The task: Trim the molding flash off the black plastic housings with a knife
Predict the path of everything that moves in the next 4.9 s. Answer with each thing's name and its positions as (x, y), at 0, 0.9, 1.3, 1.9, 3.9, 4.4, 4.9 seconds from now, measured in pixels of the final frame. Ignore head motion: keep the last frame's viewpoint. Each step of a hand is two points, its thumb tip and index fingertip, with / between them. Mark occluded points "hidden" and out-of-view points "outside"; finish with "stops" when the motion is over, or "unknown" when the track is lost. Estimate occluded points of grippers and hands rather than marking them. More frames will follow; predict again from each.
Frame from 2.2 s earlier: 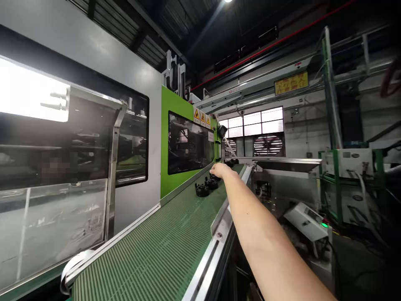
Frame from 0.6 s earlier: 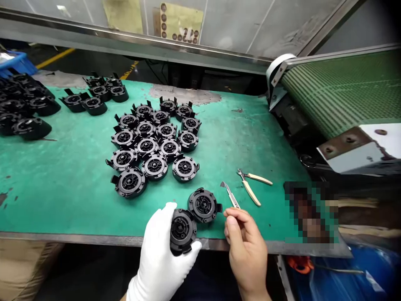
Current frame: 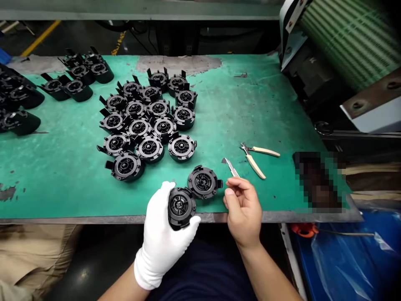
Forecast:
black round plastic housing: (180, 207) (193, 253) (195, 262) (205, 263) (111, 146) (84, 150) (49, 125)
left hand: (192, 215)/(171, 187) (218, 290)/(184, 195) (218, 300)/(190, 198) outside/(205, 205) outside/(34, 102) (62, 157)/(66, 150) (48, 167)/(55, 154)

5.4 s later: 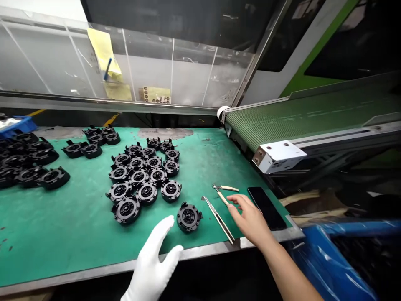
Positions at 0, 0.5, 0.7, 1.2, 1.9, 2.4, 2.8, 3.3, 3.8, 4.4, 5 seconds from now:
black round plastic housing: (189, 217) (190, 216) (189, 230) (184, 236) (180, 233) (179, 235) (179, 235) (179, 236) (161, 237) (161, 240) (178, 223)
slim metal utility knife: (219, 220) (219, 220) (219, 220) (219, 220) (211, 220) (201, 234) (205, 233) (212, 206) (186, 242) (209, 201) (197, 225)
cream-handled flush cutters: (224, 192) (224, 192) (223, 207) (217, 202) (219, 194) stops
left hand: (174, 244)/(170, 220) (193, 228)/(185, 197) (197, 238)/(182, 207) (194, 248)/(178, 217) (184, 247)/(178, 212) (182, 247)/(181, 215) (182, 246)/(181, 215) (177, 244)/(180, 214) (172, 250)/(160, 212) (168, 244)/(163, 211) (188, 241)/(172, 205)
right hand: (232, 203)/(228, 199) (227, 198)/(225, 188) (227, 212)/(219, 205) (219, 211)/(218, 194) (214, 226)/(204, 216) (210, 231)/(200, 224) (215, 231)/(204, 225) (217, 210)/(211, 203) (197, 240)/(187, 232) (212, 210)/(209, 203) (207, 226)/(198, 218)

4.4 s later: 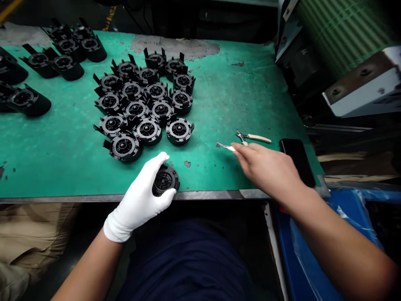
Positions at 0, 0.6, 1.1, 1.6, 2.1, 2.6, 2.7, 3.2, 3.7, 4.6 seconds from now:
black round plastic housing: (165, 181) (187, 168) (187, 170) (192, 173) stops
slim metal utility knife: (230, 148) (210, 172) (255, 134) (214, 174) (212, 176) (212, 177) (212, 176) (211, 177) (211, 177) (222, 173)
left hand: (173, 186)/(168, 152) (197, 186)/(181, 147) (194, 181)/(187, 148) (204, 191)/(193, 150) (209, 187)/(195, 151) (209, 184)/(195, 151) (209, 184)/(195, 152) (208, 183)/(195, 152) (209, 183)/(195, 152) (202, 192)/(200, 153)
right hand: (232, 158)/(229, 149) (223, 176)/(213, 165) (256, 140)/(251, 134) (225, 180)/(214, 169) (222, 183)/(213, 172) (223, 183)/(214, 171) (223, 183)/(214, 171) (222, 183)/(213, 171) (221, 184)/(213, 173) (230, 182)/(220, 172)

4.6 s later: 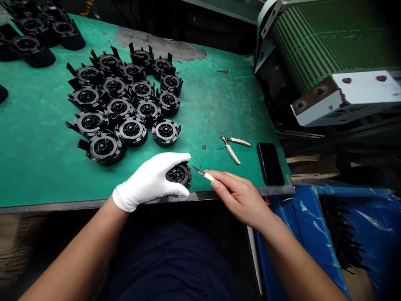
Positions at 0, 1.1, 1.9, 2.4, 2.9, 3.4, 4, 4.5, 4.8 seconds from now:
slim metal utility knife: (207, 176) (189, 178) (193, 172) (193, 178) (188, 182) (192, 178) (204, 170) (194, 170) (195, 173)
left hand: (188, 195)/(186, 156) (192, 187)/(174, 157) (194, 187)/(176, 159) (193, 188)/(176, 159) (193, 188)/(177, 158) (193, 188)/(177, 159) (191, 189)/(178, 185) (193, 186)/(175, 154) (193, 186)/(176, 154)
right hand: (213, 184)/(204, 174) (197, 182)/(190, 176) (200, 177)/(199, 172) (198, 186)/(198, 189) (197, 190)/(195, 191) (198, 186)/(204, 190) (211, 177)/(203, 172) (205, 173)/(196, 166) (206, 177)/(196, 170)

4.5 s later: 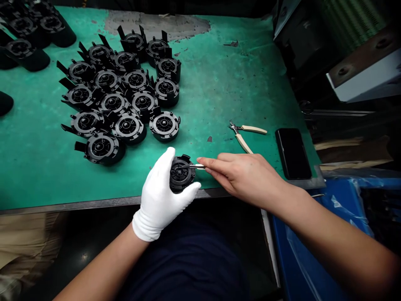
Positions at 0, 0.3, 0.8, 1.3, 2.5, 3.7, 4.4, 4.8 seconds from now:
black round plastic housing: (181, 173) (181, 172) (181, 173) (182, 175) (186, 172) (181, 164) (178, 165) (178, 167)
slim metal utility knife: (196, 166) (198, 170) (200, 175) (199, 174) (209, 178) (205, 162) (200, 169) (198, 178)
left hand: (196, 185)/(172, 151) (196, 184)/(174, 151) (197, 184)/(175, 151) (194, 190)/(173, 157) (204, 187)/(179, 150) (189, 192)/(167, 157) (192, 183)/(176, 147) (196, 183)/(174, 152)
right hand: (209, 170)/(199, 162) (211, 174)/(200, 166) (213, 186)/(201, 175) (205, 181)/(194, 169) (220, 184)/(209, 176) (212, 168)/(201, 163) (209, 176)/(201, 168) (206, 187)/(197, 178)

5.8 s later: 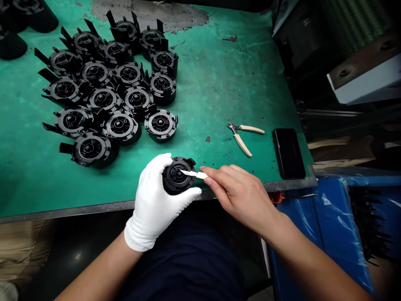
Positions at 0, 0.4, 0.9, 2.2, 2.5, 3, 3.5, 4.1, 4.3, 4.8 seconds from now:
slim metal utility knife: (199, 175) (198, 175) (197, 174) (206, 181) (210, 182) (197, 178) (203, 175) (197, 190) (195, 194) (193, 191)
left hand: (196, 188)/(173, 158) (197, 188)/(175, 160) (198, 188)/(176, 160) (203, 185)/(179, 167) (195, 191)/(176, 157) (181, 190)/(177, 144) (184, 189)/(180, 150) (195, 194)/(173, 157) stops
right hand: (208, 180)/(201, 169) (208, 181)/(201, 169) (207, 180)/(200, 169) (214, 188)/(209, 178) (219, 188)/(210, 179) (207, 181)/(200, 175) (212, 182)/(205, 172) (209, 202)/(197, 188) (207, 204)/(194, 190) (205, 203)/(193, 190)

